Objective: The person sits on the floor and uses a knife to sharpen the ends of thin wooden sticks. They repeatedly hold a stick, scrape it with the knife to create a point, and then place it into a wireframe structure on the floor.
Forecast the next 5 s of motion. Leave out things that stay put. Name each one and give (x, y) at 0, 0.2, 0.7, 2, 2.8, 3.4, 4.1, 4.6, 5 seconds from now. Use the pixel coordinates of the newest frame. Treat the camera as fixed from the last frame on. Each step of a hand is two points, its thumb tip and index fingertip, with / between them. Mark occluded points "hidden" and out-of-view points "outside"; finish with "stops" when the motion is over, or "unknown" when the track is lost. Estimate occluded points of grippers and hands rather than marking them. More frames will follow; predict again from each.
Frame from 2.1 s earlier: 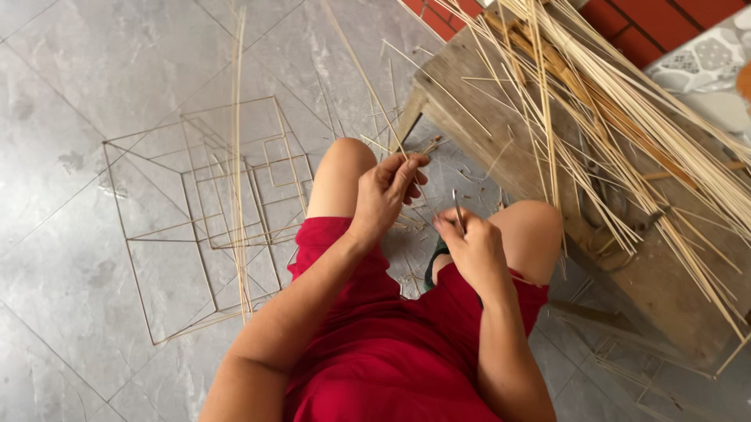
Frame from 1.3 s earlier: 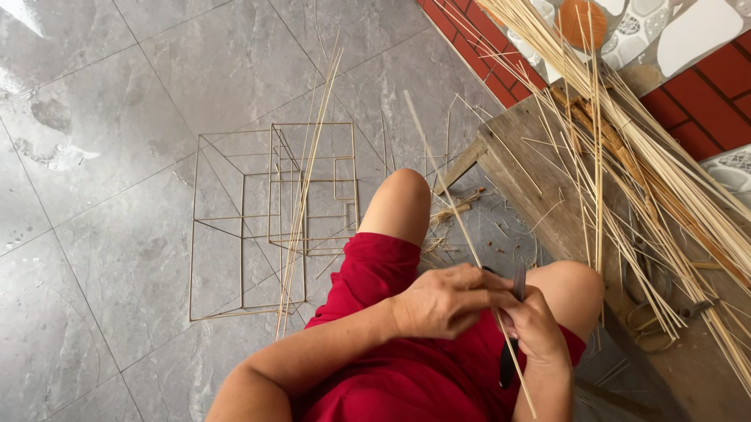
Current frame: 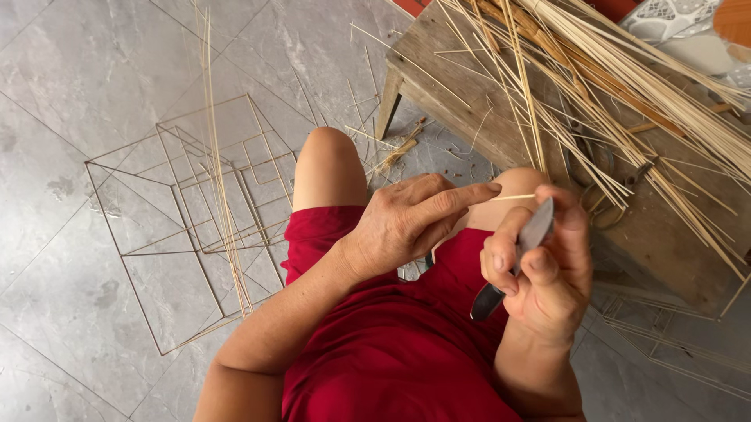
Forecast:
black-handled knife: (514, 258) (503, 264) (480, 263) (477, 263) (472, 261) (467, 262) (468, 266) (464, 259) (456, 267)
thin bamboo strip: (452, 182) (460, 195) (456, 204) (455, 201) (449, 196) (449, 190) (449, 191) (447, 179) (435, 185)
left hand: (466, 212)/(491, 183) (462, 216)/(483, 184) (467, 217)/(470, 189) (464, 214)/(470, 186) (458, 209)/(463, 182) (451, 203)/(451, 186) (447, 209)/(448, 185) (436, 193)/(433, 165) (441, 186)/(435, 177)
right hand: (541, 253)/(548, 188) (524, 259)/(531, 187) (497, 241)/(491, 185) (499, 243)/(492, 186) (492, 235)/(482, 182) (478, 227)/(472, 180) (474, 223)/(462, 184) (463, 215)/(451, 178) (443, 217)/(432, 187)

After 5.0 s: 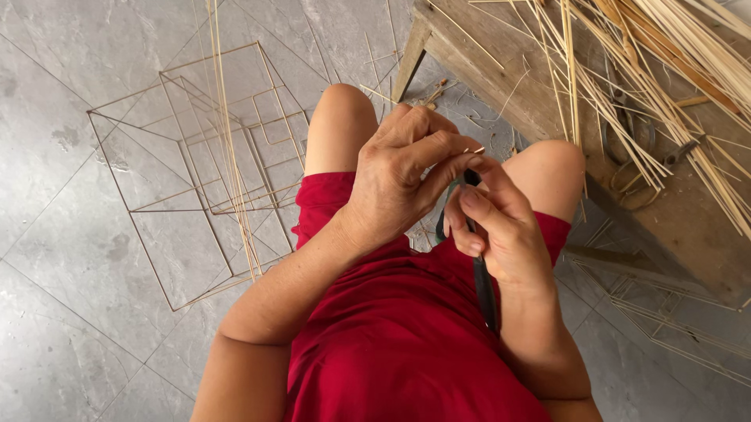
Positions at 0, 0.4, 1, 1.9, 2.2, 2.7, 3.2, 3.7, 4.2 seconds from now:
black-handled knife: (479, 246) (452, 242) (392, 185) (507, 174) (491, 180) (561, 168) (563, 173) (557, 290) hidden
thin bamboo strip: (467, 157) (416, 147) (339, 158) (432, 166) (418, 177) (383, 209) (382, 218) (372, 180) (375, 168)
left hand: (476, 158)/(472, 147) (360, 70)/(360, 75) (320, 178)/(275, 113) (353, 230)/(358, 192) (387, 210)/(405, 179) (344, 236)/(371, 203) (347, 242)/(374, 212) (350, 209)/(359, 194) (356, 199)/(370, 196)
right hand: (470, 193)/(461, 161) (431, 190)/(426, 169) (378, 178)/(378, 138) (482, 156)/(502, 127) (466, 165)/(480, 137) (551, 138)/(572, 112) (565, 140)/(581, 116) (628, 203)/(590, 214) (603, 252)/(572, 263)

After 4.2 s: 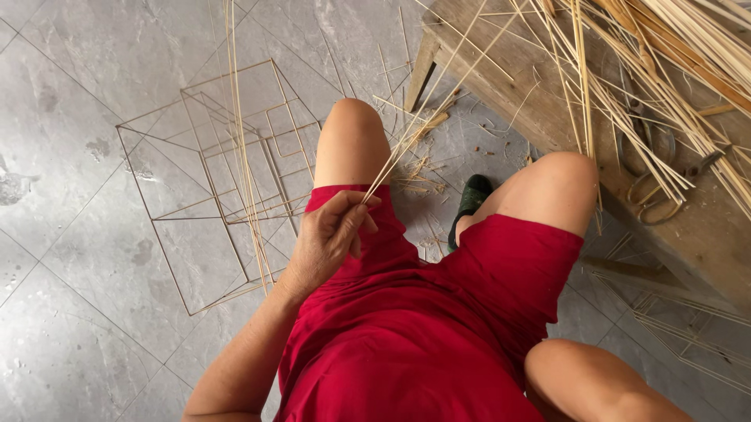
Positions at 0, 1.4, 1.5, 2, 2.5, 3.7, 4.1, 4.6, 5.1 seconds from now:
black-handled knife: hidden (459, 221) (457, 225) (431, 232) (431, 239) (460, 217) (501, 193) (491, 198) (510, 186)
thin bamboo strip: (381, 176) (381, 182) (380, 185) (404, 204) (406, 212) (404, 222) (402, 223) stops
left hand: (361, 207)/(376, 204) (367, 202)/(366, 195) (365, 203)/(364, 196) (388, 212)/(380, 209) (388, 213)/(394, 224) (380, 231)/(388, 234) (369, 236)/(377, 239) (363, 234)/(370, 239) (360, 240)/(367, 243)
right hand: (616, 266)/(583, 277) (462, 197)/(432, 196) (464, 196)/(428, 194) (420, 227)/(413, 187) (419, 233)/(412, 200) (450, 207)/(448, 178) (490, 183)/(491, 157) (483, 193)/(483, 159) (501, 175)/(501, 154)

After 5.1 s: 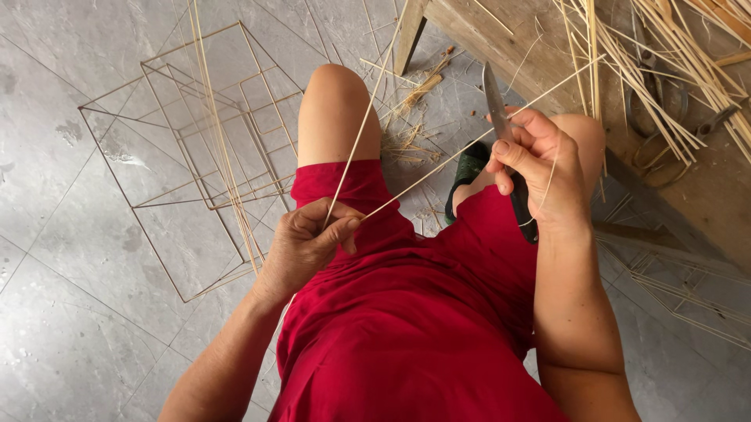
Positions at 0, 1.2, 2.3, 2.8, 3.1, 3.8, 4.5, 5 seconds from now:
black-handled knife: (508, 152) (534, 152) (432, 203) (475, 168) (504, 154) (512, 153) (498, 158) (448, 183)
thin bamboo strip: (390, 202) (361, 190) (392, 190) (391, 192) (390, 195) (386, 195) (388, 189) (395, 182)
left hand: (351, 220)/(359, 222) (321, 213)/(328, 215) (365, 204)/(375, 207) (357, 211)/(365, 214) (352, 215)/(361, 218) (344, 217)/(352, 219) (350, 204)/(364, 209) (362, 200)/(374, 204)
right hand: (498, 142)/(498, 118) (535, 136)/(524, 98) (421, 201)/(408, 168) (462, 162)/(457, 134) (495, 142)/(490, 116) (505, 139)/(497, 113) (492, 147)/(479, 113) (436, 181)/(425, 155)

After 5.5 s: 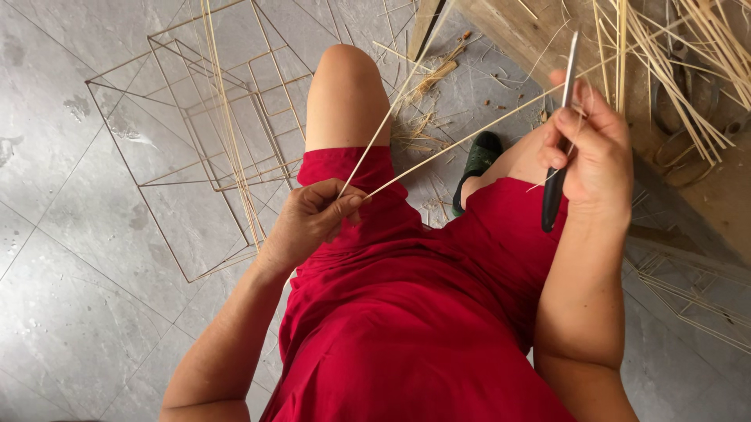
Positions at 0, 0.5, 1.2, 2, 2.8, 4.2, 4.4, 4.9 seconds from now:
black-handled knife: (561, 134) (474, 175) (481, 162) (518, 140) (454, 180) (534, 148) (472, 170) (506, 160)
thin bamboo strip: (399, 177) (406, 172) (410, 168) (400, 174) (403, 171) (343, 86) (428, 151) (397, 153)
left hand: (357, 195)/(367, 200) (369, 189)/(378, 192) (381, 180)/(397, 182) (362, 190)/(375, 195) (371, 189)/(383, 198) (318, 173)/(324, 157) (420, 194)/(411, 160) (391, 190)/(393, 189)
right hand: (559, 110)/(555, 82) (464, 169)/(451, 133) (471, 154)/(454, 123) (511, 122)/(503, 90) (440, 174)/(429, 139) (538, 124)/(528, 98) (467, 153)/(455, 124) (499, 142)/(484, 109)

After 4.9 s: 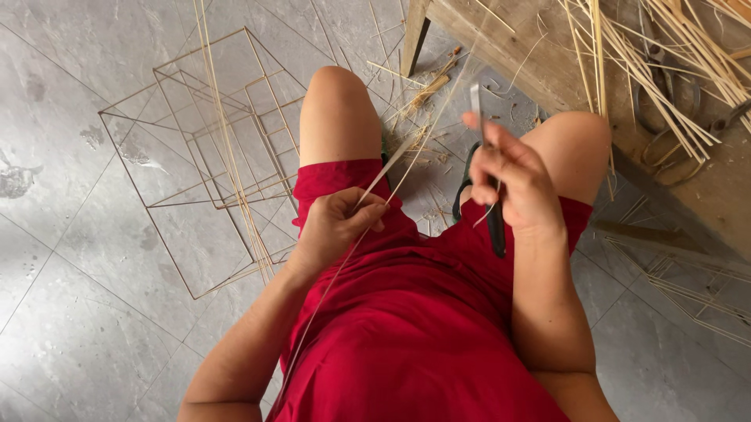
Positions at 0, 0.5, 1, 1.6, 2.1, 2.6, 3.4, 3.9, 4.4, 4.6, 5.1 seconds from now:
black-handled knife: (488, 171) (445, 191) (462, 178) (578, 123) (488, 195) (481, 193) (540, 152) (581, 150) (481, 183) (444, 209) (464, 201)
thin bamboo strip: (385, 171) (395, 192) (392, 193) (376, 216) (379, 189) (384, 183) (386, 197) (359, 180) (406, 184) stops
left hand: (381, 207)/(384, 205) (361, 222)/(367, 224) (358, 230)/(364, 232) (328, 256)/(335, 259) (339, 236)/(344, 242) (354, 225)/(358, 232) (336, 242)/(342, 243) (327, 221)/(332, 228) (386, 201)/(390, 203) (397, 200)/(400, 201) (387, 206)/(390, 209)
right hand: (480, 155)/(464, 125) (432, 181)/(416, 164) (450, 164)/(435, 144) (587, 86)/(583, 62) (470, 180)/(451, 133) (475, 167)/(460, 140) (533, 123)/(525, 88) (586, 108)/(587, 73) (470, 170)/(451, 132) (435, 200)/(416, 167) (451, 186)/(436, 152)

